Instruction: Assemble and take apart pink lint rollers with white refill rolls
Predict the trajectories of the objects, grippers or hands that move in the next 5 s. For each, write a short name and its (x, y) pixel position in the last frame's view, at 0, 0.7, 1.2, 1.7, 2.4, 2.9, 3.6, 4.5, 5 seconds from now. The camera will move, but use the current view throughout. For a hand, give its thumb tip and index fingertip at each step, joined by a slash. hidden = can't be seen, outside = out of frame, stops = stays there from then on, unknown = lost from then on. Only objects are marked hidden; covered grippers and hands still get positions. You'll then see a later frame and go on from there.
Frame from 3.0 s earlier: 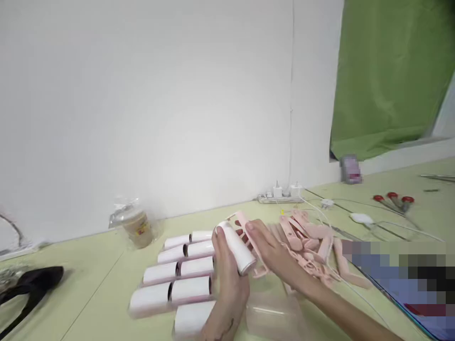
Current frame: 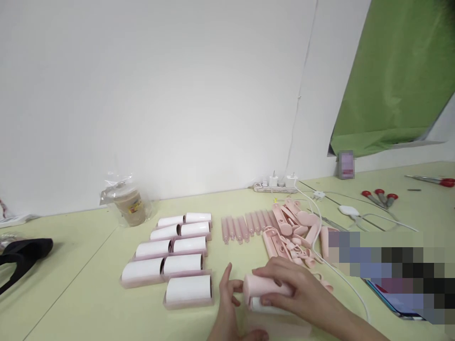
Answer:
white refill roll: (270, 305) (269, 320) (267, 320) (265, 320) (270, 321) (268, 318) (266, 317) (269, 319) (269, 321)
pink roller housing: (267, 286) (268, 302) (265, 303) (262, 304) (264, 304) (264, 302) (265, 301) (265, 303) (268, 306)
translucent roller cover: (277, 325) (268, 329) (267, 327) (265, 325) (268, 329) stops
translucent pink handle tube: (225, 230) (225, 230) (234, 224) (280, 289) (274, 284) (277, 283) (266, 276) (280, 276) (267, 269)
left hand: (264, 339)/(229, 266) (256, 334)/(246, 283) unknown
right hand: (263, 300)/(254, 280) (228, 228)/(231, 229) (228, 227)/(231, 229) (281, 307)/(264, 293) (281, 306)/(262, 298) (278, 310)/(274, 303) (282, 327)/(272, 304) (261, 280)/(273, 287) (263, 296)/(272, 284)

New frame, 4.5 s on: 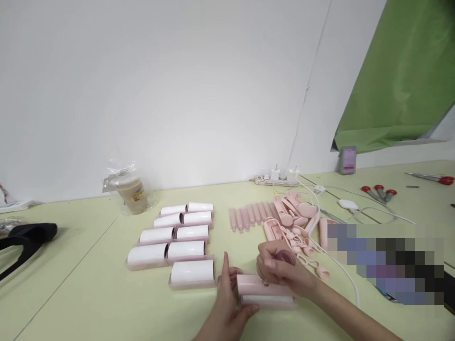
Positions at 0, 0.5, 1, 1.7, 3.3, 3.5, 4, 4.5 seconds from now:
white refill roll: (267, 299) (267, 301) (266, 299) (270, 307) (274, 306) (274, 306) (275, 305) (270, 299)
pink roller housing: (264, 285) (266, 288) (265, 285) (269, 292) (277, 295) (277, 293) (276, 294) (270, 295)
translucent pink handle tube: (282, 260) (269, 253) (267, 274) (271, 264) (268, 274) (271, 276) (270, 278) (269, 272)
left hand: (252, 303)/(223, 255) (253, 305)/(230, 256) (250, 305)/(236, 262) (254, 311)/(246, 273) (272, 285)/(272, 265) (258, 266)/(275, 271) (266, 261)/(273, 261) (271, 255)/(269, 259)
right hand: (264, 263)/(274, 270) (266, 277)/(274, 268) (261, 272)/(258, 275) (265, 278)/(281, 282) (258, 266)/(268, 251) (264, 260)/(266, 252) (262, 255)/(256, 254) (264, 256)/(259, 253)

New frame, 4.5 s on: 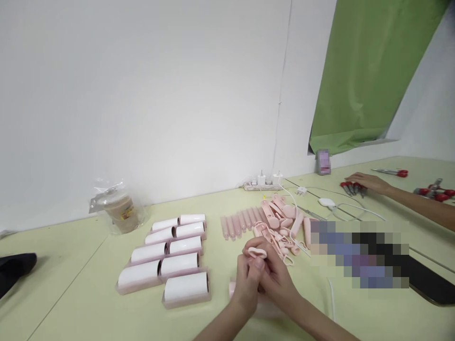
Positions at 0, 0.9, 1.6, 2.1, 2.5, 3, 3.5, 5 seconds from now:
white refill roll: (262, 301) (253, 290) (220, 198) stops
pink roller housing: (262, 298) (254, 275) (219, 193) stops
translucent roller cover: (267, 313) (252, 296) (219, 200) stops
translucent pink handle tube: (258, 275) (255, 263) (217, 184) stops
pink heart-loop cap: (257, 253) (260, 242) (217, 173) stops
white refill roll: (186, 288) (186, 288) (205, 297) (219, 303) (250, 254) (277, 230) (249, 279) (236, 254)
translucent roller cover: (186, 301) (186, 301) (204, 312) (222, 322) (250, 249) (247, 260) (240, 242) (240, 242)
left hand: (257, 258)/(257, 262) (224, 223)/(249, 231) unknown
right hand: (251, 259)/(247, 257) (254, 253)/(247, 243) (213, 174)/(213, 171) (233, 271)/(220, 259) (252, 232)/(239, 241) (275, 216)/(263, 215) (243, 258)/(233, 278) (265, 251)/(256, 241)

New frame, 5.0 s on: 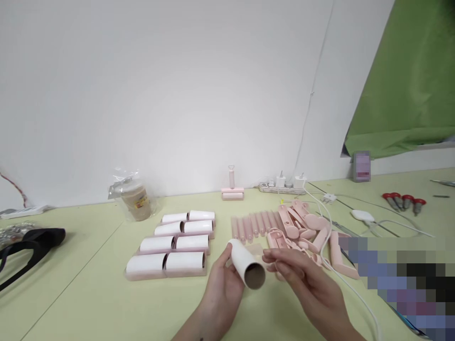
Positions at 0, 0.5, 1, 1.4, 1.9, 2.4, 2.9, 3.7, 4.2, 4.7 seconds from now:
white refill roll: (246, 263) (248, 260) (237, 270) (218, 264) (217, 268) (233, 258) (259, 255) (246, 292) (244, 286) (242, 279)
pink roller housing: (279, 245) (279, 245) (279, 245) (279, 245) (283, 258) (286, 238) (279, 250) (266, 307) (263, 293) (260, 280)
left hand: (234, 241)/(245, 245) (241, 252)/(258, 257) (230, 244)/(243, 258) (210, 240)/(220, 243) (209, 235)/(218, 241) (224, 230)/(229, 236) (250, 226)/(249, 226) (265, 314)/(252, 274) unknown
right hand: (282, 268)/(271, 254) (258, 297)/(234, 280) (246, 333)/(222, 326) (237, 222)/(237, 219) (270, 245)/(275, 248) (284, 225)/(272, 228) (275, 246)/(262, 241) (264, 298)/(261, 290) unknown

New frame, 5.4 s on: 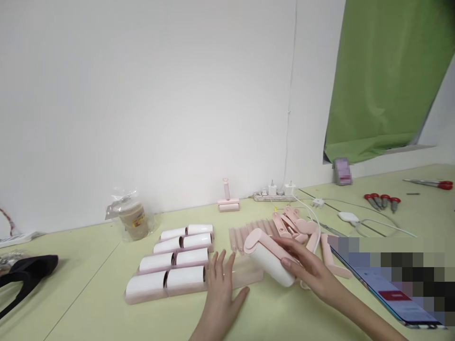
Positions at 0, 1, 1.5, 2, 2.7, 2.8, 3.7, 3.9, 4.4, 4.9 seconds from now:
white refill roll: (271, 262) (263, 319) (264, 317) (258, 310) (255, 305) stops
translucent roller cover: (243, 272) (262, 325) (264, 324) (258, 318) (257, 312) stops
pink roller housing: (273, 246) (261, 301) (261, 300) (256, 293) (253, 290) (253, 291) (252, 292) (251, 292) (261, 291) (257, 291)
translucent pink handle tube: (232, 239) (232, 239) (231, 241) (230, 243) (252, 264) (249, 267) (252, 270) stops
pink heart-loop cap: hidden hidden hidden hidden hidden hidden hidden (304, 281) (303, 281) (322, 312)
left hand: (240, 288)/(234, 257) (252, 333)/(250, 290) (250, 332)/(241, 278) (244, 319)/(234, 275) (243, 312)/(233, 274) (243, 313)/(234, 274) (244, 317)/(230, 273) (248, 309)/(222, 253) (268, 256)/(264, 257) (263, 253)/(255, 274)
right hand: (284, 259)/(272, 241) (256, 274)/(246, 266) (221, 236)/(222, 229) (224, 237)/(226, 235) (262, 275)/(243, 251) (262, 281)/(240, 256) (254, 289)/(258, 269) (305, 236)/(302, 234) (308, 278)/(297, 273) (327, 306)/(313, 301)

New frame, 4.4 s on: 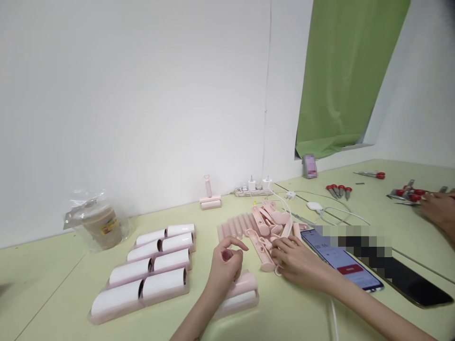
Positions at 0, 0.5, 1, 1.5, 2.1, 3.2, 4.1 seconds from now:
translucent pink handle tube: (233, 264) (232, 266) (232, 268) (231, 274) (234, 274) hidden (233, 278)
pink heart-loop cap: (279, 269) (295, 295) (233, 228) (227, 248) (226, 247) (227, 245) (226, 252)
left hand: (247, 251)/(244, 252) (242, 248)/(235, 270) (213, 240)/(235, 271) (213, 242)/(233, 270) (216, 250)/(235, 270) (227, 250)/(234, 262) (216, 255)/(231, 275)
right hand: (283, 265)/(273, 262) (298, 288)/(288, 286) (229, 234)/(231, 230) (218, 261)/(224, 251) (225, 255)/(221, 254) (226, 248)/(225, 256) (223, 267)/(220, 260)

